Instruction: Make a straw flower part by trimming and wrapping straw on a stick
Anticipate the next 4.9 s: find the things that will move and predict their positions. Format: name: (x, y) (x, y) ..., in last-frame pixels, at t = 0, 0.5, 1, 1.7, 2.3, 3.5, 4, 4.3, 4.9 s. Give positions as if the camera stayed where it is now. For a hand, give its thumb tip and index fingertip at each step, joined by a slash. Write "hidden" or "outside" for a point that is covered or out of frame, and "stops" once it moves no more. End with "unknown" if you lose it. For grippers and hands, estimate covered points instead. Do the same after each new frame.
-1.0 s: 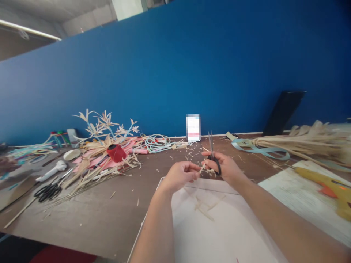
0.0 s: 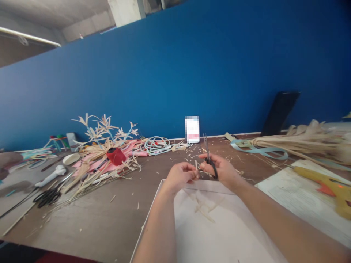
black-handled scissors: (209, 159) (201, 172) (199, 174) (200, 174) (207, 159) (203, 170) stops
short straw strip: (196, 167) (179, 154) (180, 155) (180, 155) (192, 160) stops
left hand: (200, 171)/(196, 172) (182, 155)/(181, 155) (182, 155)/(182, 157) (183, 155)/(182, 157) (193, 160)/(191, 160) stops
right hand: (201, 165)/(199, 157) (196, 176)/(191, 169) (195, 180)/(191, 172) (194, 178)/(191, 172) (199, 166)/(198, 155) (197, 173)/(193, 166) stops

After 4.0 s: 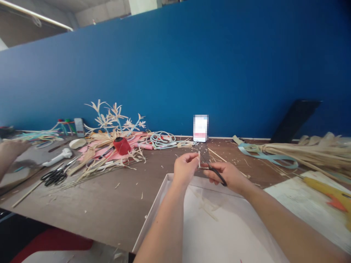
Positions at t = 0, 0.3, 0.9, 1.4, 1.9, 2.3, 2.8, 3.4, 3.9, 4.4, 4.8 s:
black-handled scissors: (211, 169) (211, 169) (211, 169) (211, 167) (221, 157) (224, 156) (210, 170) (208, 172) (208, 172) (208, 171) (211, 165)
short straw strip: (199, 159) (199, 159) (200, 160) (200, 159) (209, 166) (210, 170) (192, 151) (190, 149) (190, 150) (190, 150) (192, 151)
left hand: (200, 157)/(201, 155) (200, 157)/(201, 156) (200, 158)/(202, 157) (200, 157)/(201, 156) (209, 168)/(207, 162) (214, 171)/(212, 172) (195, 153)/(193, 153) stops
right hand: (205, 173)/(200, 165) (205, 174)/(200, 166) (205, 172)/(201, 166) (206, 168)/(202, 163) (212, 161)/(210, 152) (214, 160)/(213, 151) (205, 172)/(199, 168) (204, 176)/(198, 170) (204, 175)/(198, 170) (204, 175)/(198, 170) (205, 169)/(201, 163)

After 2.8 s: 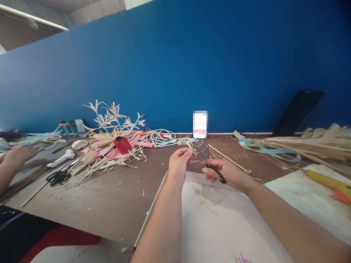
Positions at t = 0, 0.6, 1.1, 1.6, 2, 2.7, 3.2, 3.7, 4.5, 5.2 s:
black-handled scissors: (210, 166) (208, 168) (207, 168) (207, 168) (211, 161) (209, 166) (209, 167) (209, 167) (210, 162) (220, 153)
left hand: (193, 149)/(192, 150) (192, 148)/(191, 149) (191, 148)/(190, 149) (192, 148)/(190, 149) (193, 149)/(192, 149) (195, 149)/(194, 150) (194, 149)/(194, 149) (194, 149)/(194, 149) (194, 149)/(194, 149) (200, 185)/(204, 183)
right hand: (204, 168)/(199, 164) (203, 172)/(198, 166) (203, 172)/(197, 166) (203, 171)/(197, 166) (204, 165)/(201, 159) (203, 169)/(198, 164) (203, 170)/(198, 164) (203, 170)/(198, 164) (204, 164)/(200, 160) (212, 153)/(210, 152)

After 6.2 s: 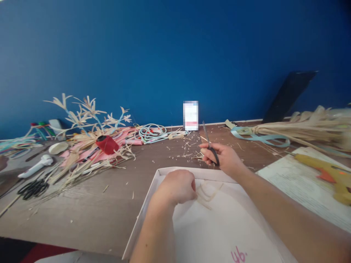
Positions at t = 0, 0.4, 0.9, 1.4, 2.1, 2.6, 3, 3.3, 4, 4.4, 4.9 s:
short straw strip: hidden hidden hidden hidden (197, 176) (196, 175) (195, 161) (196, 164) (197, 160) (199, 157) (193, 151)
left hand: (192, 197)/(194, 195) (190, 194)/(194, 191) (181, 184)/(184, 185) (186, 185)/(191, 185) (190, 185)/(193, 186) (191, 177)/(195, 176) (189, 169)/(191, 168) (193, 170)/(195, 168) (194, 165)/(195, 167) (201, 158)/(200, 161) (194, 151)/(194, 152)
right hand: (202, 149)/(201, 148) (201, 151)/(200, 148) (200, 152)/(199, 149) (200, 152)/(199, 150) stops

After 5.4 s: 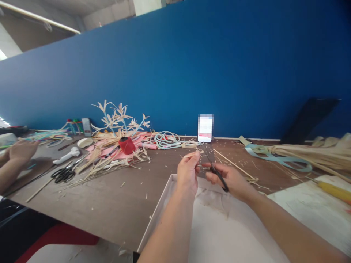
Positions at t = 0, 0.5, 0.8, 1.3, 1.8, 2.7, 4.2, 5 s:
black-handled scissors: (213, 169) (213, 170) (213, 170) (214, 169) (229, 157) (232, 156) (218, 172) (219, 175)
short straw strip: (200, 153) (201, 153) (202, 154) (202, 154) (211, 159) (211, 161) (200, 158) (200, 161)
left hand: (200, 152)/(198, 152) (201, 154)/(200, 152) (202, 155)/(201, 155) (205, 155)/(205, 156) (212, 160)/(211, 161) (209, 160)/(209, 160) (202, 158)/(201, 155) (201, 161)/(201, 160)
right hand: (207, 174)/(202, 165) (207, 174)/(202, 166) (208, 173)/(203, 165) (208, 172)/(203, 165) (218, 161)/(216, 151) (221, 160)/(220, 150) (213, 175)/(206, 168) (213, 180)/(206, 173)

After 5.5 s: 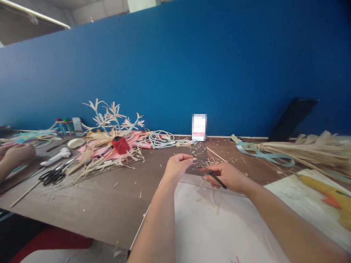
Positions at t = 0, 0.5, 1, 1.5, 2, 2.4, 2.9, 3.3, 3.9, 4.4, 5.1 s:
short straw strip: (192, 159) (193, 160) (192, 160) (195, 155) (202, 160) (203, 161) (203, 162) stops
left hand: (193, 160)/(194, 158) (193, 161)/(193, 160) (193, 160)/(192, 161) (195, 155)/(194, 156) (201, 158)/(201, 160) (200, 160)/(200, 161) (200, 160)/(200, 162) stops

